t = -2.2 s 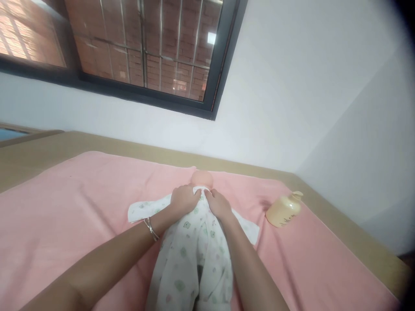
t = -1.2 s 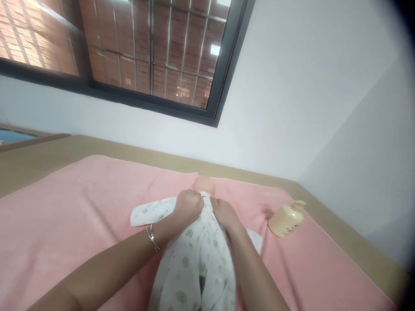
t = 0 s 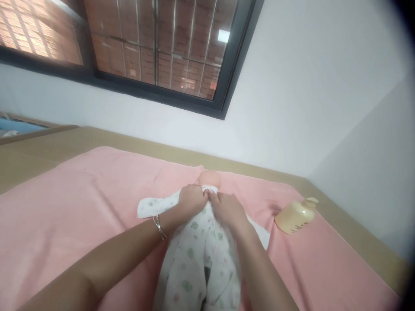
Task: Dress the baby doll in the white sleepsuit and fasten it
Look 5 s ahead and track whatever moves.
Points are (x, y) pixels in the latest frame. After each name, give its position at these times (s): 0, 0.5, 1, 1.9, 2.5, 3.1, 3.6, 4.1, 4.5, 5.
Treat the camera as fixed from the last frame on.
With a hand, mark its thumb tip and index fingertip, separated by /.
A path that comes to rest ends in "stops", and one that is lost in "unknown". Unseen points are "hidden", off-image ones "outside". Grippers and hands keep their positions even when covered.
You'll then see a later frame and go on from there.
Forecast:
left hand: (207, 191)/(201, 198) (206, 189)/(201, 197) (206, 189)/(201, 197) (209, 189)/(202, 193) (209, 188)/(203, 189) (209, 188)/(203, 189) (208, 189)/(203, 189) (208, 189)/(203, 189) (206, 188)/(203, 195) (206, 187)/(201, 196)

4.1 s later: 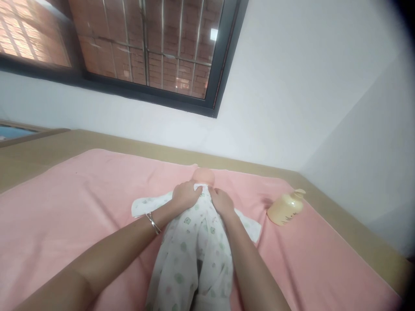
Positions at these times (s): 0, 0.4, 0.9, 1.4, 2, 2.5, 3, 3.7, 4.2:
left hand: (201, 186)/(196, 187) (198, 186)/(196, 193) (198, 185)/(194, 194) (197, 186)/(194, 194) (197, 188)/(193, 195) (198, 187)/(193, 194) (199, 186)/(193, 193) (200, 186)/(196, 189) (200, 186)/(196, 189)
right hand: (211, 186)/(210, 198) (202, 188)/(208, 195) (206, 188)/(209, 199) (207, 187)/(209, 199) (201, 189)/(206, 199) (200, 191)/(208, 198) (207, 190)/(211, 196) (212, 187)/(212, 196) (212, 187)/(212, 197)

